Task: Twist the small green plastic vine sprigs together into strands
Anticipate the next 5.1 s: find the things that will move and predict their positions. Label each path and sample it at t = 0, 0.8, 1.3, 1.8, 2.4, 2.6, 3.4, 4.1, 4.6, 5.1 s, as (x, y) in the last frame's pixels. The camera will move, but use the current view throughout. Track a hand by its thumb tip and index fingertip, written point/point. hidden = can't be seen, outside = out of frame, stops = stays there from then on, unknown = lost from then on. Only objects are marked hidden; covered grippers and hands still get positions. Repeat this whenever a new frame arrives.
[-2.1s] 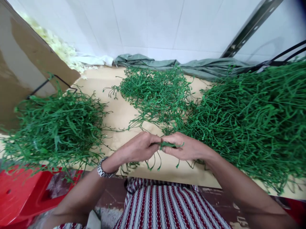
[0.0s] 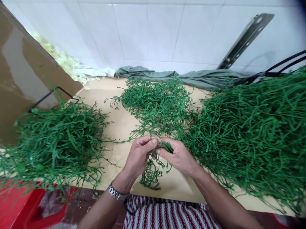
branched green plastic vine strand: (152, 167) (152, 168) (146, 167) (145, 169) (146, 168) (148, 164) (146, 165) (146, 170) (152, 169) (147, 171)
bunch of small green sprigs: (167, 147) (166, 143) (168, 148) (170, 154) (168, 161) (169, 156) (183, 150) (164, 155) (164, 152) (163, 156)
left hand: (159, 141)/(159, 143) (161, 147)/(157, 148) (159, 151)/(160, 154) (160, 159)/(158, 163) (157, 160)/(158, 166) (160, 156)/(159, 162) (167, 161)/(161, 164) (163, 150)/(159, 150) (155, 144)/(148, 145) (155, 147)/(148, 148)
right hand: (156, 149)/(153, 149) (160, 146)/(160, 145) (161, 151)/(159, 152) (162, 158)/(167, 161) (167, 162)/(170, 166) (167, 160)/(169, 162) (177, 155)/(176, 158) (157, 156)/(158, 160) (153, 154)/(155, 161) (153, 161)/(158, 167)

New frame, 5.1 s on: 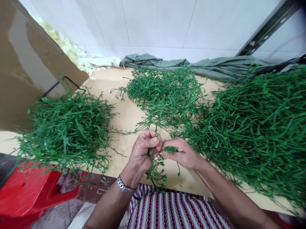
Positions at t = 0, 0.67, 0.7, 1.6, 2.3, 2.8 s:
branched green plastic vine strand: (153, 163) (148, 154) (150, 153) (157, 157) (158, 157) (152, 155)
bunch of small green sprigs: (170, 149) (192, 137) (207, 133) (170, 143) (168, 145) (174, 144)
left hand: (162, 140)/(154, 141) (150, 129)/(146, 130) (150, 129)/(146, 130) (159, 131)/(154, 130) (158, 132)/(153, 134) (151, 127)/(148, 130)
right hand: (160, 154)/(164, 160) (184, 139)/(182, 147) (191, 135)/(188, 143) (160, 143)/(161, 140) (160, 147)/(157, 148) (162, 148)/(164, 154)

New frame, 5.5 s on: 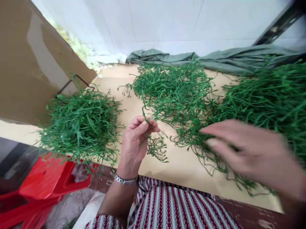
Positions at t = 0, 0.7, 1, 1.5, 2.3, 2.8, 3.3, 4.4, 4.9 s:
branched green plastic vine strand: (154, 141) (130, 143) (119, 150) (122, 147) (151, 145) (151, 161) (151, 158) (153, 154) (156, 153)
left hand: (150, 121)/(148, 122) (96, 119)/(90, 119) (85, 117)/(78, 120) (65, 120)/(57, 120) (154, 155)/(154, 151) (148, 153)/(148, 153) (148, 151)/(146, 157) (150, 151)/(150, 163) (153, 158)/(144, 168)

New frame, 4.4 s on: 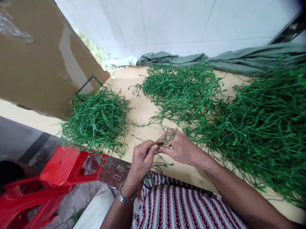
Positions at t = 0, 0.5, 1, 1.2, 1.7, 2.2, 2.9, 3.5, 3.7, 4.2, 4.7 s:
branched green plastic vine strand: (159, 148) (162, 147) (162, 147) (161, 147) (160, 146) (163, 149) (162, 147) (162, 146) (164, 146) (171, 174) (162, 162)
left hand: (157, 145)/(155, 156) (159, 151)/(150, 159) (157, 148)/(158, 153) (155, 148)/(157, 151) (156, 147)/(157, 151) (154, 156)/(151, 161) (155, 149)/(156, 153) (154, 147)/(156, 148) (155, 149)/(157, 154) (172, 170)/(161, 169) (172, 145)/(165, 151)
right hand: (157, 148)/(159, 149) (159, 153)/(161, 152) (158, 147)/(164, 148) (159, 149)/(164, 148) (160, 150)/(160, 149) (163, 151)/(160, 151) (157, 150)/(156, 145) (159, 148)/(158, 151) (160, 146)/(157, 148) (173, 166)/(177, 173) (168, 150)/(170, 149)

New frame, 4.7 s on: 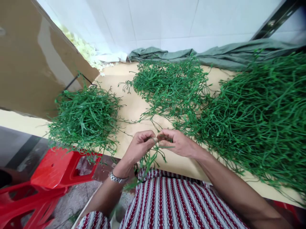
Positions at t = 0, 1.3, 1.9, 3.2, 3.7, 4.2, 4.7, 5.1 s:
branched green plastic vine strand: (151, 156) (130, 152) (159, 152) (163, 154) (166, 154) (164, 153) (167, 157) (168, 156)
left hand: (160, 139)/(154, 145) (149, 141)/(143, 144) (163, 133)/(162, 136) (163, 127)/(158, 132) (167, 122)/(162, 126) (165, 125)/(161, 131) (167, 124)/(161, 128) (166, 119)/(159, 125)
right hand: (156, 144)/(158, 144) (178, 150)/(180, 156) (158, 141)/(155, 137) (162, 137)/(161, 142) (165, 134)/(165, 141) (163, 135)/(167, 139) (166, 134)/(166, 141) (164, 138)/(164, 145)

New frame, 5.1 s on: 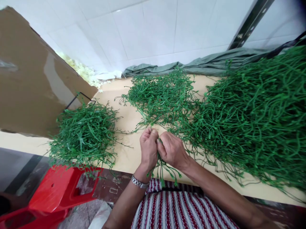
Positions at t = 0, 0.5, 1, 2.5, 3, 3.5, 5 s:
branched green plastic vine strand: (162, 164) (154, 152) (152, 153) (139, 141) (144, 142) (141, 143) (149, 154)
bunch of small green sprigs: (160, 142) (193, 120) (157, 144) (162, 142) (156, 145) (157, 149) (152, 150)
left hand: (157, 128)/(152, 134) (150, 127)/(148, 131) (149, 130)/(148, 134) (137, 127)/(136, 131) (142, 129)/(140, 134) (131, 129)/(130, 135) (148, 152)/(144, 160)
right hand: (156, 146)/(157, 153) (186, 121)/(180, 119) (153, 146)/(155, 147) (158, 143)/(159, 147) (148, 149)/(150, 152) (150, 151)/(151, 154) (147, 152)/(147, 155)

